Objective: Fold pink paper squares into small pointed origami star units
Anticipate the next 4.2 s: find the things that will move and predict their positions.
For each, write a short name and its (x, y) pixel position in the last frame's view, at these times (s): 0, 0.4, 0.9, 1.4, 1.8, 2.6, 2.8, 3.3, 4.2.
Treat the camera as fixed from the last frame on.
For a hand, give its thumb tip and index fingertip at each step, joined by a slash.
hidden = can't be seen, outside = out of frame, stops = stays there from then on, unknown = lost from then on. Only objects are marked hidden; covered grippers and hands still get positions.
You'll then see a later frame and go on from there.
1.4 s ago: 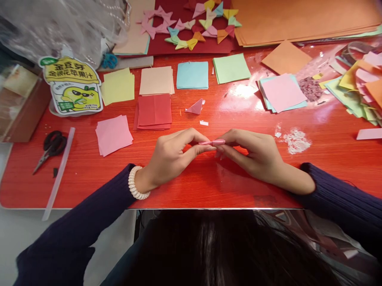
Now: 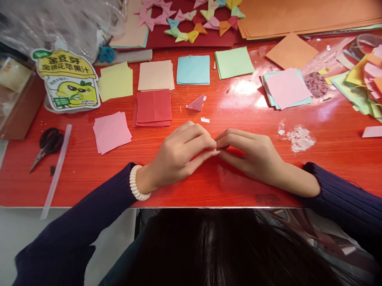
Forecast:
folded pink origami unit: (215, 149) (206, 150) (207, 163) (210, 142) (209, 141) (210, 143) (207, 142) (210, 145) (210, 151)
left hand: (216, 152)/(215, 154) (212, 137)/(213, 145) (216, 153)/(215, 158) (213, 144)/(207, 145) (216, 138)/(209, 143) (216, 139)/(215, 144) (218, 143)/(215, 146) (217, 146)/(213, 148) (221, 146)/(213, 152)
right hand: (218, 150)/(216, 155) (213, 152)/(211, 153) (214, 163)/(216, 167) (213, 155)/(212, 147) (214, 150)/(211, 155) (211, 148)/(218, 158) (212, 151)/(219, 160) (211, 154)/(217, 160) (209, 157)/(218, 164)

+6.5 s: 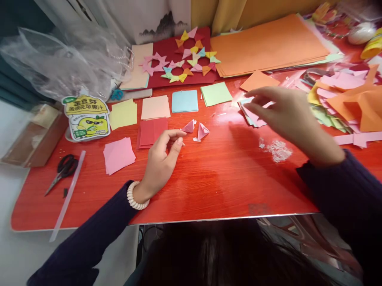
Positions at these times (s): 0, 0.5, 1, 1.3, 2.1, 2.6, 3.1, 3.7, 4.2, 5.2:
pink paper square: (255, 112) (261, 106) (264, 104) (270, 103) (218, 153) (215, 150) (213, 155) (211, 157) (209, 157) (206, 161)
left hand: (182, 142)/(186, 136) (205, 156)/(211, 136) (197, 149)/(207, 124) (189, 142)/(195, 117) (202, 167)/(211, 166) (205, 153)/(204, 154) (210, 152)/(209, 156) (208, 152)/(208, 156) (209, 152)/(208, 158) (218, 169)/(213, 174)

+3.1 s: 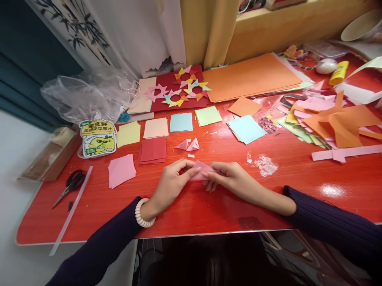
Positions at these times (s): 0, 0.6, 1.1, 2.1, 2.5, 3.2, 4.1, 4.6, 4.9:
pink paper square: (202, 171) (200, 172) (198, 173) (196, 175) (198, 170) (197, 167) (186, 156) (199, 163) (200, 162)
left hand: (200, 168)/(201, 171) (199, 168)/(200, 171) (200, 168)/(200, 172) (208, 183)/(205, 188) (205, 177)/(189, 188) (202, 172)/(199, 178) (187, 161)/(183, 172) (189, 161)/(193, 157) (188, 164)/(196, 153)
right hand: (204, 175)/(206, 182) (205, 171)/(206, 184) (204, 172)/(208, 187) (206, 177)/(216, 189) (208, 172)/(223, 184) (206, 167)/(219, 180) (216, 160)/(219, 168) (209, 166)/(213, 173) (212, 159)/(207, 170)

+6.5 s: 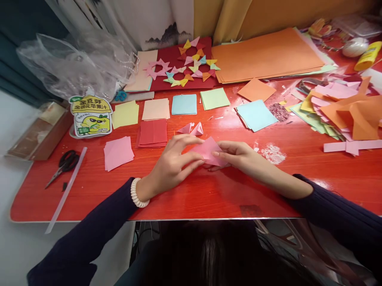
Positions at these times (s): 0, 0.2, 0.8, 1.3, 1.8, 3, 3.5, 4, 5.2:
pink paper square: (209, 153) (208, 151) (204, 158) (204, 159) (204, 159) (206, 151) (207, 150) (207, 147) (205, 163)
left hand: (200, 161)/(202, 161) (201, 154)/(200, 157) (204, 154)/(203, 157) (204, 155)/(202, 159) (210, 167)/(199, 174) (192, 156)/(190, 164) (194, 155)/(198, 151) (194, 151)/(204, 145) (200, 175)/(206, 156)
right hand: (211, 154)/(209, 157) (211, 151)/(206, 158) (209, 157)/(208, 167) (208, 157)/(208, 167) (207, 159)/(210, 170) (217, 160)/(225, 168) (216, 156)/(225, 170) (216, 158)/(227, 170) (217, 171)/(213, 170)

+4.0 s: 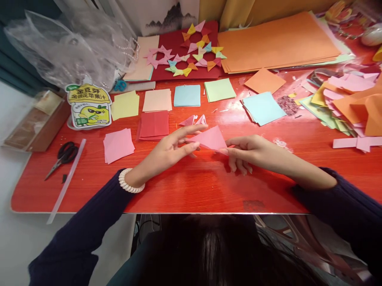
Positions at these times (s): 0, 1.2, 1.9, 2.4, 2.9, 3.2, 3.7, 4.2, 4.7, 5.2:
pink paper square: (212, 140) (208, 158) (206, 151) (205, 151) (205, 150) (205, 150) (206, 151) (208, 160) (208, 158) (205, 155)
left hand: (198, 144)/(208, 138) (203, 169)/(210, 149) (199, 168)/(204, 163) (198, 171)/(205, 165) (198, 172)/(207, 166) (198, 174)/(206, 169) (199, 175)/(207, 169) (199, 168)/(201, 162) (202, 165)/(202, 160) (198, 169)/(203, 167)
right hand: (221, 152)/(231, 164) (221, 165)/(217, 165) (215, 160)/(223, 164) (214, 159)/(220, 161) (215, 158)/(220, 157) (216, 157)/(221, 157) (220, 157)/(224, 157) (229, 163)/(218, 158) (219, 168)/(218, 164) (214, 160)/(211, 162)

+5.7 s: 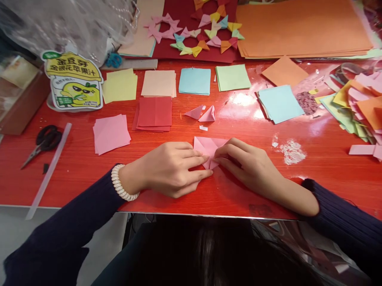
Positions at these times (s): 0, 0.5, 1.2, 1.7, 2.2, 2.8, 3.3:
pink paper square: (209, 152) (209, 151) (211, 152) (218, 155) (220, 158) (217, 156) (214, 154)
left hand: (200, 178)/(213, 173) (201, 179)/(212, 170) (203, 180)/(211, 169) (199, 174)/(205, 172) (199, 160)/(210, 162) (202, 166)/(208, 163) (202, 174)/(209, 170)
right hand: (220, 158)/(217, 158) (219, 156)/(217, 157) (228, 172)/(216, 164) (230, 181)/(223, 179) (244, 166)/(228, 159) (228, 165)/(221, 167) (222, 160)/(220, 162)

